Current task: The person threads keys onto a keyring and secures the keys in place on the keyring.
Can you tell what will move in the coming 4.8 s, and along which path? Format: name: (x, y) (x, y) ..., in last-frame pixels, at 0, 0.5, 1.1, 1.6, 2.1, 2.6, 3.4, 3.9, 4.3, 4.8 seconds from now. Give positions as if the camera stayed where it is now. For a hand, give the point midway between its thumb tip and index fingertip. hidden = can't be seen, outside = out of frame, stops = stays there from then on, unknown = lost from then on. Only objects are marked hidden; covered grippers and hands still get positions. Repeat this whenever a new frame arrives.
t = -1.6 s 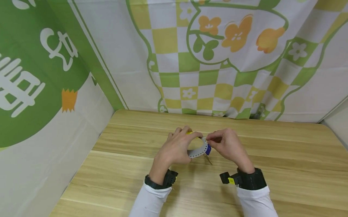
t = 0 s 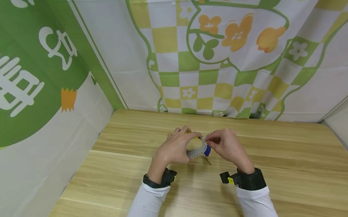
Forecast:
key with blue tag: (207, 153) (205, 146) (206, 152) (207, 149) (208, 149) (206, 148) (207, 151) (206, 147) (207, 151) (206, 147)

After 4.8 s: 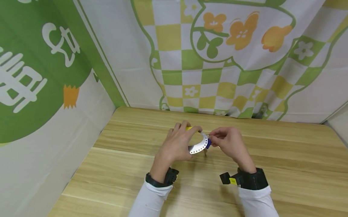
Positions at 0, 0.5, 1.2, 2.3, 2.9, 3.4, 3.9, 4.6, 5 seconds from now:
perforated metal keyring plate with yellow handle: (198, 144) (198, 146) (199, 146) (198, 145) (197, 143) (196, 143) (197, 142) (193, 138) (192, 137)
key with blue tag: (208, 146) (209, 150) (210, 149) (209, 148) (206, 145) (205, 144) (205, 145) (198, 143) (198, 141)
left hand: (191, 141) (191, 144) (191, 144) (191, 143) (190, 141) (190, 140) (190, 139) (186, 135) (185, 134)
right hand: (204, 137) (203, 139) (203, 139) (203, 138) (202, 135) (201, 134) (204, 130) (214, 130) (221, 135)

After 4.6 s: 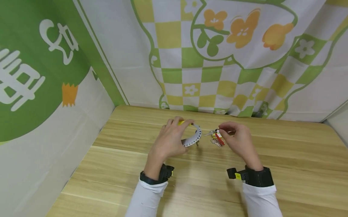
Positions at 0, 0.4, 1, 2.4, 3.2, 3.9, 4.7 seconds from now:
key with black tag: (217, 131) (217, 131) (217, 131) (221, 133) (229, 128) (223, 136) (214, 140)
right hand: (214, 129) (221, 134) (221, 142) (223, 131) (228, 123) (219, 125) (210, 131)

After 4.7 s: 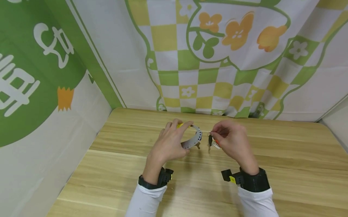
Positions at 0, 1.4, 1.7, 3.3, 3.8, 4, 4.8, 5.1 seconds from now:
key with black tag: (210, 142) (203, 148) (201, 146) hidden (202, 145) (201, 141) stops
right hand: (207, 132) (200, 138) (199, 138) unknown

